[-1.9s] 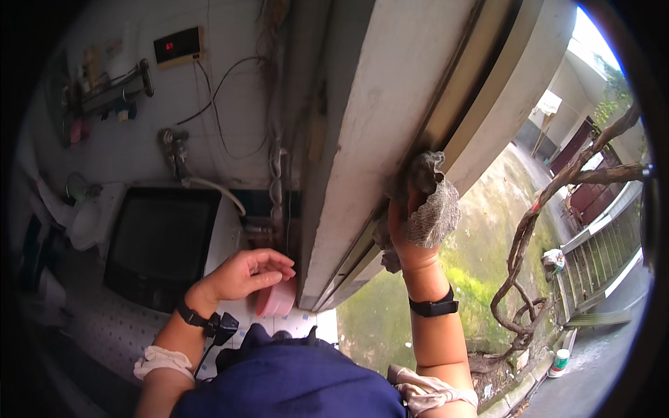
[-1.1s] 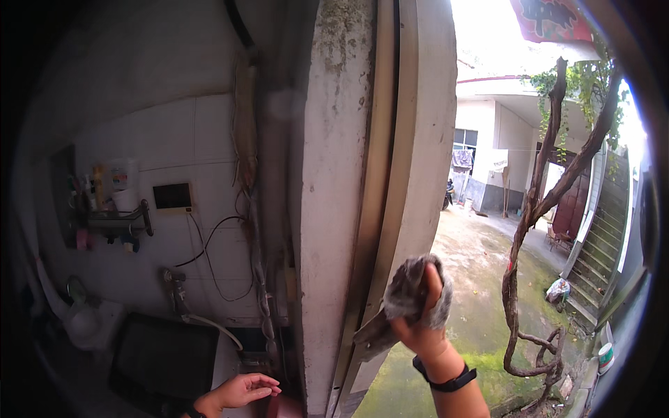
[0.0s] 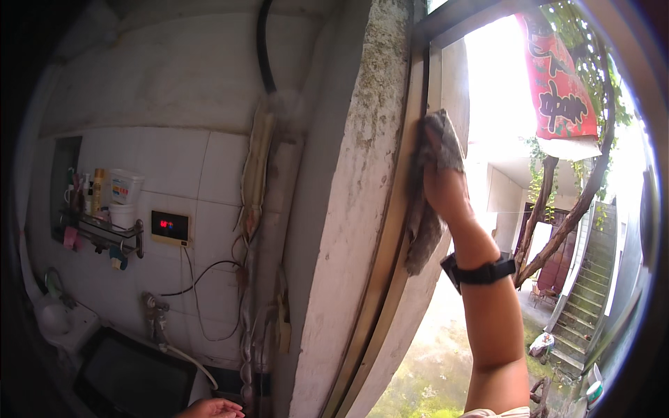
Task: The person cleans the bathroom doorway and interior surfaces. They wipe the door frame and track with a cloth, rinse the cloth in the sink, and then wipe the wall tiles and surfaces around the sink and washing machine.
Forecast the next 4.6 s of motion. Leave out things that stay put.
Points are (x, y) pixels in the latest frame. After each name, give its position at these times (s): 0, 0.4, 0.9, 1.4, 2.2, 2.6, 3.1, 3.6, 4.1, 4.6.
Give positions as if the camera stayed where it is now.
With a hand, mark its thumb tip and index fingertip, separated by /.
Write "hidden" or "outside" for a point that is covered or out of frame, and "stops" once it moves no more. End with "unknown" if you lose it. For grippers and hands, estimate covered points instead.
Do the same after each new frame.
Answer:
grey cleaning cloth: (433, 178) (440, 101) (427, 184) (380, 355) (401, 224) (395, 279) (425, 107) (408, 264) (353, 386) outside
left hand: (232, 414)/(239, 409) (225, 416)/(230, 412) outside/(245, 415) outside/(269, 417) outside outside unknown
right hand: (436, 154)/(430, 121) (432, 54)/(423, 32) (433, 134)/(423, 104) (364, 361)/(369, 337) (415, 187)/(430, 155) (402, 261)/(416, 219) (423, 60)/(420, 43) (409, 221)/(416, 183) (351, 388)/(358, 363) outside

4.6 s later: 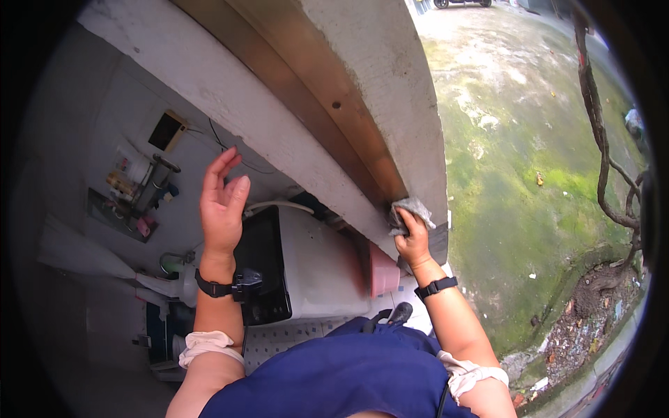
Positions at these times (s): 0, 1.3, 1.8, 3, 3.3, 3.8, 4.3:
grey cleaning cloth: (411, 214) hidden hidden hidden hidden outside (266, 31)
left hand: (246, 179)/(233, 152) (274, 145)/(222, 109) (269, 141)/(212, 114) unknown

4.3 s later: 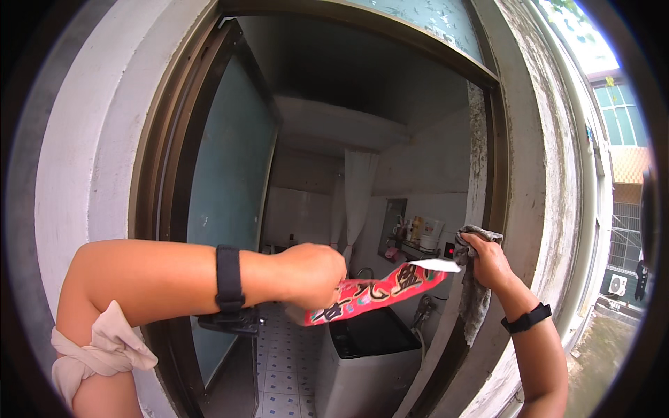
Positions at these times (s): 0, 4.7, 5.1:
grey cleaning cloth: (476, 282) (477, 85) (434, 58)
right hand: (484, 254)/(466, 233) (489, 66)/(482, 66) (437, 53)/(437, 57)

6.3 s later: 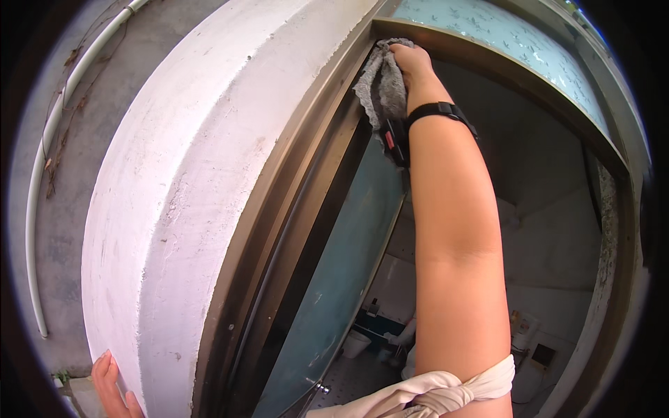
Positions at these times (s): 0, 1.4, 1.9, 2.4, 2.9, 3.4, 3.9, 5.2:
grey cleaning cloth: (383, 86) (592, 174) (631, 188) (632, 165) (624, 240) (589, 383) outside hidden
right hand: (394, 51)/(396, 49) (595, 152)/(590, 133) (617, 171)/(618, 166) (635, 175)/(627, 155) (619, 211)/(616, 196) (600, 335)/(607, 308) outside unknown

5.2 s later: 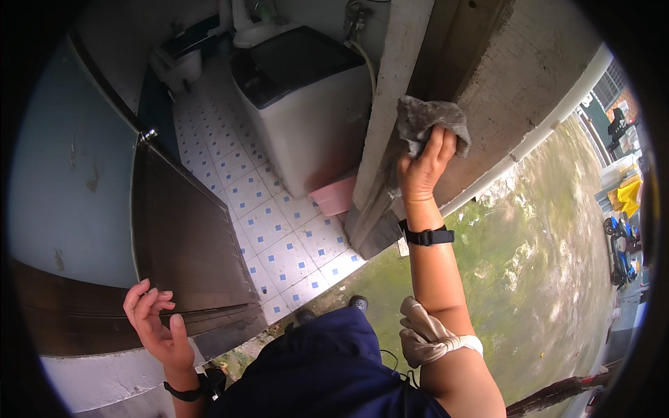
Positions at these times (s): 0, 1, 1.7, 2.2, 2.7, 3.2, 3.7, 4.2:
grey cleaning cloth: (429, 123) outside (414, 230) (405, 175) (393, 183) (395, 199) (382, 229) (376, 243)
left hand: (169, 316)/(150, 289) (137, 317)/(119, 303) (156, 312)/(142, 294) (180, 310)/(168, 292) (195, 313)/(184, 294) (219, 314)/(210, 299) (239, 328)/(229, 316) (277, 321)/(266, 311)
right hand: (412, 155)/(434, 126) (481, 10)/outside (428, 226)/(430, 211) (421, 178)/(431, 157) (402, 163)/(392, 150) (399, 179)/(400, 176) (380, 215)/(383, 210) (374, 231)/(378, 228)

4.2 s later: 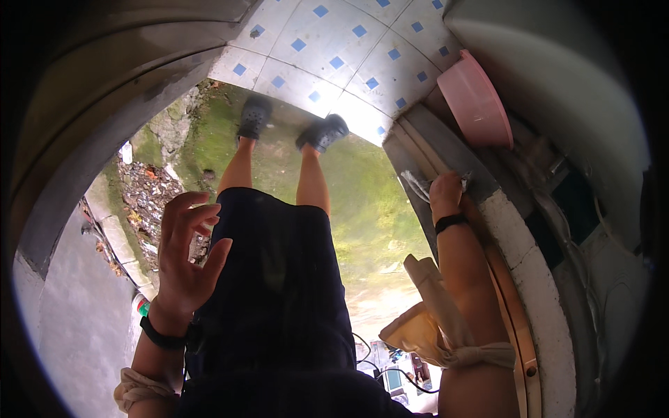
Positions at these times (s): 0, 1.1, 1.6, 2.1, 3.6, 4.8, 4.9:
grey cleaning cloth: (423, 186) (389, 134) (390, 140) (398, 142) (377, 309) (454, 239) (435, 235)
left hand: (224, 241)/(218, 209) (247, 199)/(245, 175) (246, 206)/(246, 183) (217, 213)/(217, 191) outside (129, 389)/(112, 391) (122, 383)/(102, 385)
right hand: (441, 181)/(445, 185) (397, 126)/(401, 130) (391, 147)/(393, 139) (405, 157)/(407, 146) (403, 319)/(416, 310) (452, 246)/(464, 238) (436, 235)/(437, 230)

